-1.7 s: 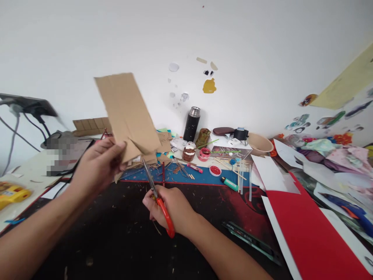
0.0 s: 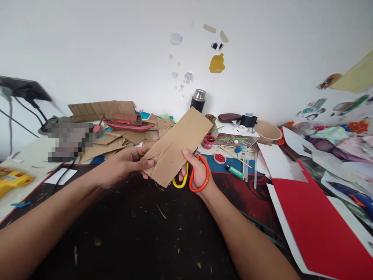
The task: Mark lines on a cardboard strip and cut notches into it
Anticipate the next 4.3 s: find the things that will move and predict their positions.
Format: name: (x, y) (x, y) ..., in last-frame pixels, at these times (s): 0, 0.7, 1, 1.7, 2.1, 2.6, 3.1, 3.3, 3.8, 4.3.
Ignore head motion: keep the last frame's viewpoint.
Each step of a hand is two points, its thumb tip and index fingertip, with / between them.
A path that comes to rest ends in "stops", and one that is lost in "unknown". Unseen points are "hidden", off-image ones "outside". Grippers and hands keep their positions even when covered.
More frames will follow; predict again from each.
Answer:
notched brown cardboard strip: (178, 146) (177, 146) (176, 148) (178, 144) (179, 143) (179, 142) (176, 146) (176, 147) (187, 139) (179, 145)
scissors with red and yellow handles: (193, 171) (193, 171) (193, 171) (192, 173) (192, 173) (192, 173) (191, 172) (191, 172) (200, 167) (196, 170)
right hand: (181, 147)/(184, 171) (181, 147)/(182, 168) (182, 146)/(182, 168) (181, 145)/(182, 172) (180, 147)/(183, 173) (180, 148)/(183, 174) (181, 148)/(183, 172) (181, 149)/(184, 173) (191, 142)/(192, 167) (185, 145)/(188, 168)

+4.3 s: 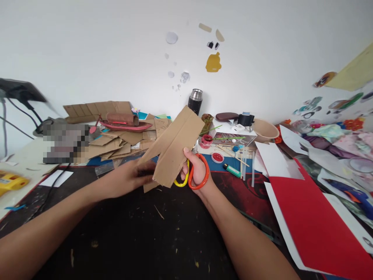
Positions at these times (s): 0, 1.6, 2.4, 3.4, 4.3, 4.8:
notched brown cardboard strip: (176, 145) (188, 141) (175, 146) (165, 146) stops
scissors with red and yellow handles: (193, 170) (198, 163) (190, 169) (184, 170) stops
left hand: (159, 173)/(160, 168) (156, 183)/(154, 176) (148, 152)/(148, 150) (155, 166)/(155, 167) (147, 149)/(148, 154) (147, 151)/(144, 155)
right hand: (181, 145)/(185, 168) (190, 141)/(193, 160) (177, 148)/(183, 166) (169, 153)/(174, 165) (169, 155)/(175, 167) (170, 154)/(177, 167)

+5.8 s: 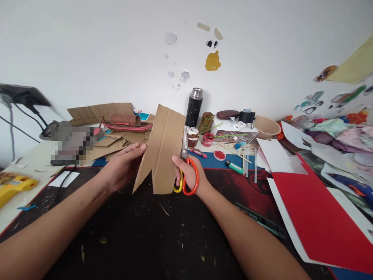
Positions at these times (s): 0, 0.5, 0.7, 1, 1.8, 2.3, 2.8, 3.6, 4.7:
notched brown cardboard strip: (163, 149) (164, 148) (161, 150) (132, 128) (122, 121) (118, 120) (139, 130) (142, 130) (126, 124)
scissors with red and yellow handles: (185, 167) (185, 166) (184, 168) (184, 165) (177, 174) (171, 181) (168, 186) (168, 185) (164, 182)
left hand: (149, 148)/(150, 152) (156, 156)/(159, 152) (158, 158)/(158, 154) (137, 135)/(136, 134) (123, 126)/(125, 126) (123, 127)/(124, 128) (138, 135)/(143, 137) (147, 142)/(147, 146) (131, 130)/(129, 139)
right hand: (168, 155)/(175, 167) (169, 155)/(175, 166) (166, 156)/(173, 166) (175, 148)/(168, 162) (167, 159)/(158, 167) (158, 171)/(151, 175) (157, 170)/(146, 182) (161, 165)/(144, 180) (144, 181)/(149, 181)

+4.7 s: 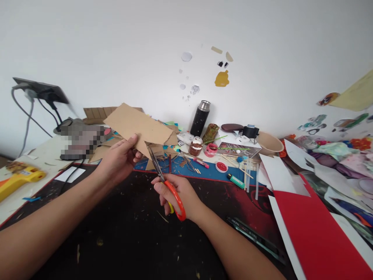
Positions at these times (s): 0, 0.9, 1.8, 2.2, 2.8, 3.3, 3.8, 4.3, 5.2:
notched brown cardboard strip: (138, 128) (147, 135) (144, 134) (144, 134) (128, 123) (137, 128) (140, 130) (138, 129) (137, 128)
left hand: (142, 134)/(138, 142) (155, 146)/(150, 151) (155, 147)/(151, 152) (155, 147)/(150, 151) (135, 131)/(129, 132) (144, 136)/(139, 141) (147, 140)/(144, 143) stops

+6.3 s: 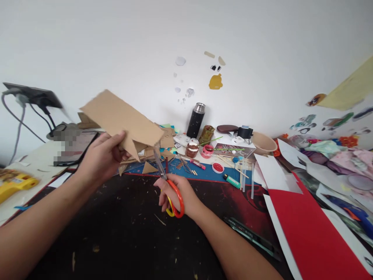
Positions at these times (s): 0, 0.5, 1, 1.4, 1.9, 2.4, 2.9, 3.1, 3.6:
notched brown cardboard strip: (121, 120) (155, 146) (116, 122) (105, 115) (112, 116) (110, 116) (104, 111) stops
scissors with red and yellow handles: (169, 187) (177, 184) (175, 183) (165, 191) stops
left hand: (127, 132)/(123, 136) (151, 151)/(150, 154) (126, 129)/(125, 138) (119, 125)/(119, 134) (132, 134)/(126, 145) stops
right hand: (152, 178)/(156, 187) (163, 170)/(166, 178) (169, 168)/(160, 176) (158, 182)/(150, 184) (154, 182)/(152, 184) (150, 185)/(150, 185) (149, 188)/(150, 185) stops

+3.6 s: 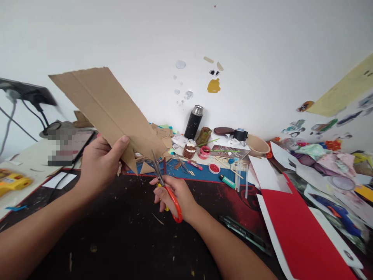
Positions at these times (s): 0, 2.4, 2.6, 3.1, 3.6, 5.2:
right hand: (148, 188)/(148, 185) (144, 191)/(148, 186) (144, 191)/(147, 186) (144, 190)/(149, 185) (145, 189)/(149, 185) (148, 186)/(158, 194)

